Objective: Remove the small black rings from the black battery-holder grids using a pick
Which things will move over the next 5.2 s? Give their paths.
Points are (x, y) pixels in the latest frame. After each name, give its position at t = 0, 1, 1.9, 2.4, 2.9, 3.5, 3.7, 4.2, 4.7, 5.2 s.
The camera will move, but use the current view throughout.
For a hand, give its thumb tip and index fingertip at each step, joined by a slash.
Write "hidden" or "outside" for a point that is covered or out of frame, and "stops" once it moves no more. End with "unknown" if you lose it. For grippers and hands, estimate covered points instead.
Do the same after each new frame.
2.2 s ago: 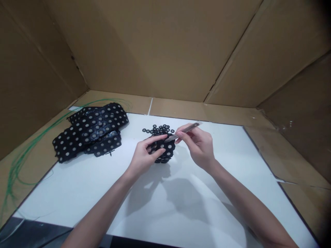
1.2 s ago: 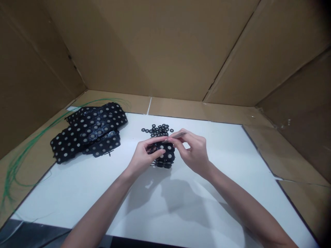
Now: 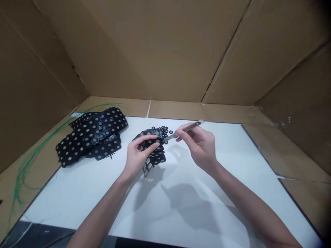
black perforated ring grid: (154, 152) (155, 155) (156, 158) (153, 154) (156, 147) (155, 143) (155, 143) (156, 147) (159, 153) (161, 153)
slim metal pick: (183, 130) (178, 134) (169, 140) (193, 125) (182, 131) (183, 127) (182, 127) (183, 126) (175, 133) (175, 133)
left hand: (159, 144)/(157, 136) (162, 148)/(163, 138) (163, 151)/(166, 144) (162, 149)/(164, 139) (161, 149)/(156, 131) (157, 144)/(155, 132) (155, 143)/(155, 133) (159, 146)/(156, 136) (162, 149)/(160, 136) (164, 148)/(162, 137)
right hand: (179, 132)/(177, 135) (174, 135)/(171, 139) (166, 142)/(163, 148) (188, 126)/(185, 129) (178, 130)/(178, 133) (179, 126)/(179, 130) (178, 125)/(179, 130) (180, 125)/(179, 129) (172, 134)/(171, 137) (172, 135)/(171, 137)

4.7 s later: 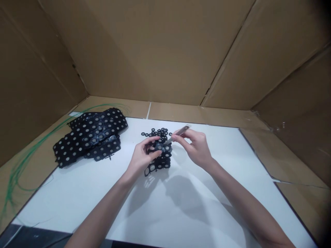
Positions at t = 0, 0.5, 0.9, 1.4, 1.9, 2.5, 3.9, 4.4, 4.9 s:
slim metal pick: (176, 135) (177, 135) (176, 136) (175, 137) (173, 140) (208, 125) (188, 132) (181, 135) (176, 138)
left hand: (163, 150)/(161, 138) (165, 150)/(163, 138) (165, 152)/(163, 140) (164, 153)/(165, 140) (165, 154)/(167, 141) (160, 148)/(160, 135) (165, 150)/(163, 143) (166, 152)/(164, 138) (166, 154)/(166, 143)
right hand: (173, 136)/(173, 139) (174, 137)/(172, 139) (173, 138)/(171, 141) (172, 139)/(171, 143) (170, 142)/(168, 147) (201, 124)/(199, 126) (183, 133)/(181, 136) (178, 136)/(175, 139) (173, 140)/(171, 145)

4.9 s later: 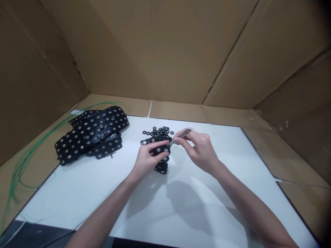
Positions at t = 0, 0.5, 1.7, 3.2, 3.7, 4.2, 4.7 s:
slim metal pick: (179, 136) (177, 138) (180, 135) (186, 132) (189, 128) (184, 132) (181, 135)
left hand: (168, 152)/(168, 141) (169, 154)/(170, 140) (168, 154)/(168, 137) (164, 148)/(160, 144) (166, 151)/(161, 140) (165, 148)/(164, 143) (168, 151)/(168, 140)
right hand: (176, 138)/(174, 144) (173, 140)/(172, 144) (176, 136)/(174, 140) (183, 132)/(181, 134) (185, 129)/(184, 131) (180, 134)/(178, 136) (177, 136)/(175, 140)

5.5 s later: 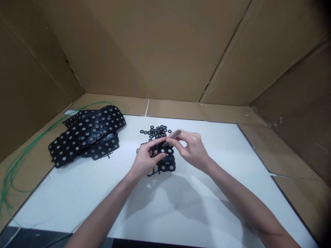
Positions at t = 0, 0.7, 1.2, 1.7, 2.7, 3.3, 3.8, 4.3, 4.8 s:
black perforated ring grid: (163, 156) (160, 151) (156, 149) (157, 148) (156, 150) (154, 147) (163, 144) (167, 140) (165, 142)
slim metal pick: (173, 136) (190, 125) (184, 132) (182, 132) (176, 134) (196, 124) (186, 133) (188, 129) (186, 135)
left hand: (166, 153)/(167, 137) (163, 151)/(163, 134) (165, 148)/(158, 135) (164, 147)/(158, 133) (165, 149)/(163, 136) (162, 146)/(160, 135) (160, 148)/(164, 135) (153, 140)/(157, 131) (163, 151)/(165, 136)
right hand: (169, 139)/(168, 144) (186, 127)/(183, 131) (180, 132)/(178, 136) (178, 132)/(176, 136) (172, 137)/(171, 142) (192, 122)/(187, 124) (171, 132)/(173, 131) (175, 127)/(177, 126) (172, 128)/(176, 127)

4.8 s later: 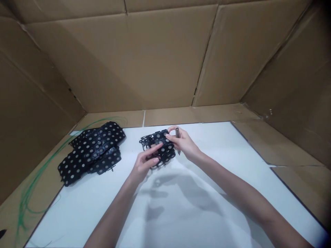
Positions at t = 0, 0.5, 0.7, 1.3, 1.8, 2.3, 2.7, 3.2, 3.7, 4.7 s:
black perforated ring grid: (160, 148) (156, 152) (154, 155) (153, 154) (154, 155) (155, 157) (154, 154) (156, 151) (158, 154) (155, 154)
slim metal pick: (178, 140) (173, 137) (181, 132) (170, 136) (167, 138) (165, 143) (176, 131) (171, 139) (175, 141) hidden
left hand: (159, 157)/(160, 143) (164, 155)/(161, 145) (161, 153)/(157, 143) (161, 154)/(157, 141) (163, 156)/(160, 141) (164, 158)/(162, 142) (161, 156)/(158, 140) (162, 158)/(155, 135) (162, 155)/(159, 143) (161, 155)/(158, 143)
right hand: (165, 135)/(169, 134) (165, 139)/(162, 138) (175, 133)/(171, 127) (166, 139)/(164, 138) (164, 144)/(161, 144) (162, 146)/(160, 148) (173, 134)/(170, 134) (160, 144)/(162, 147) (160, 142)/(164, 145) unknown

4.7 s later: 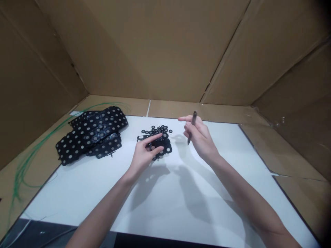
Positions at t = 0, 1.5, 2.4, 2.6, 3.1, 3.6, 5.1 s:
slim metal pick: hidden (179, 134) (175, 138) (173, 139) (176, 133) (176, 134) (197, 122)

